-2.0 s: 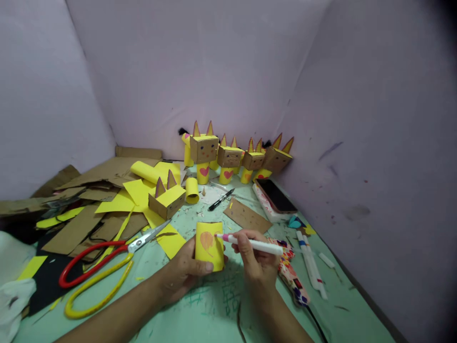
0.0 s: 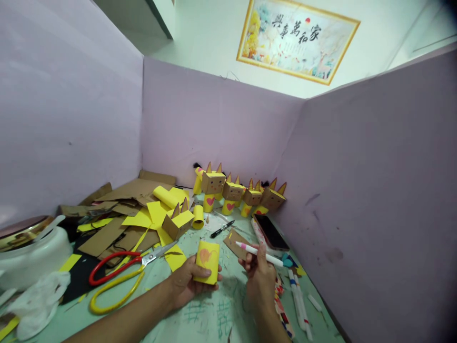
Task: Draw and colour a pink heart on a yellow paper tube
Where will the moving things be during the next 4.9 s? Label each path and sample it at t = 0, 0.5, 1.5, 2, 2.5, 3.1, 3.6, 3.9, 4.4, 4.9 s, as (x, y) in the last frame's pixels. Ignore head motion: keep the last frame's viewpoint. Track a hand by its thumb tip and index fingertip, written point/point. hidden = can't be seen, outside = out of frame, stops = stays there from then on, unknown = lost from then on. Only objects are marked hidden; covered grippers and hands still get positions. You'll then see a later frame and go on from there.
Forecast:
white marker with pink tip: (260, 254) (259, 255) (247, 252) (252, 256) (251, 262) (245, 262) stops
left hand: (212, 276)/(212, 261) (212, 274)/(211, 260) (220, 265)/(220, 255) (221, 271)/(224, 260) (223, 274)/(226, 264) (224, 273)/(227, 261) stops
right hand: (260, 244)/(249, 252) (258, 244)/(249, 252) (238, 244)/(236, 250) (243, 249)/(242, 250) (240, 257)/(237, 260) (233, 257)/(231, 258) stops

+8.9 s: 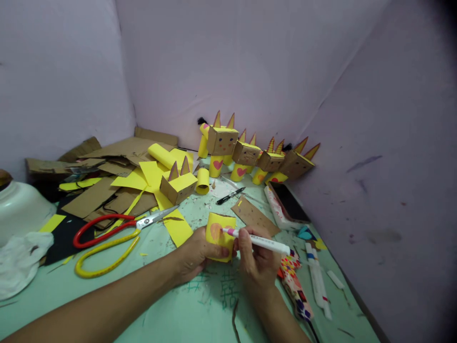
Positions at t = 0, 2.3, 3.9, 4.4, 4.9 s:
white marker with pink tip: (257, 241) hidden hidden (243, 228) (245, 229)

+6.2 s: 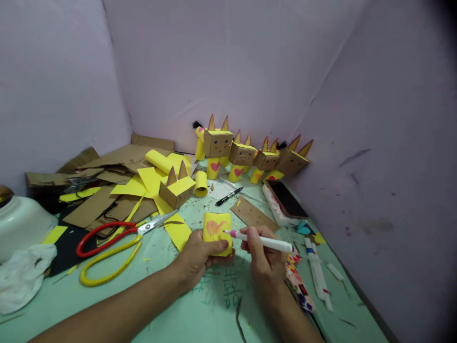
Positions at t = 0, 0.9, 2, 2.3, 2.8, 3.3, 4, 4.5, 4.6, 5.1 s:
white marker with pink tip: (260, 240) (251, 244) (265, 237) (260, 242) (254, 243) (257, 241) (254, 242) (258, 240) stops
right hand: (250, 229)/(241, 236) (240, 232)/(233, 237) (250, 227)/(249, 226) (245, 231)/(244, 236) (240, 234)/(238, 239) (243, 230)/(240, 235) (241, 232)/(238, 237) (245, 229)/(242, 234) stops

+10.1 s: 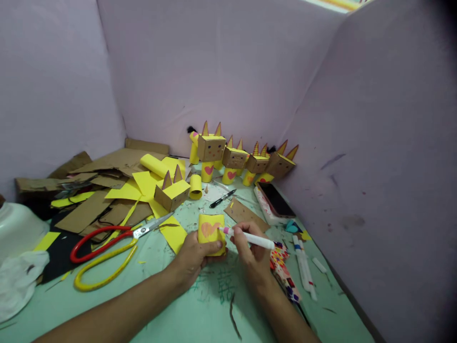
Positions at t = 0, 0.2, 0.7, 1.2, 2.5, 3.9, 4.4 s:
white marker with pink tip: (247, 237) (245, 240) (247, 238) (256, 235) (254, 234) (248, 235) (247, 236)
right hand: (235, 229)/(233, 235) (233, 232)/(231, 239) (235, 230)/(232, 236) (243, 226)/(240, 233) (245, 225)/(244, 234) (237, 227)/(237, 234) (236, 228)/(235, 235)

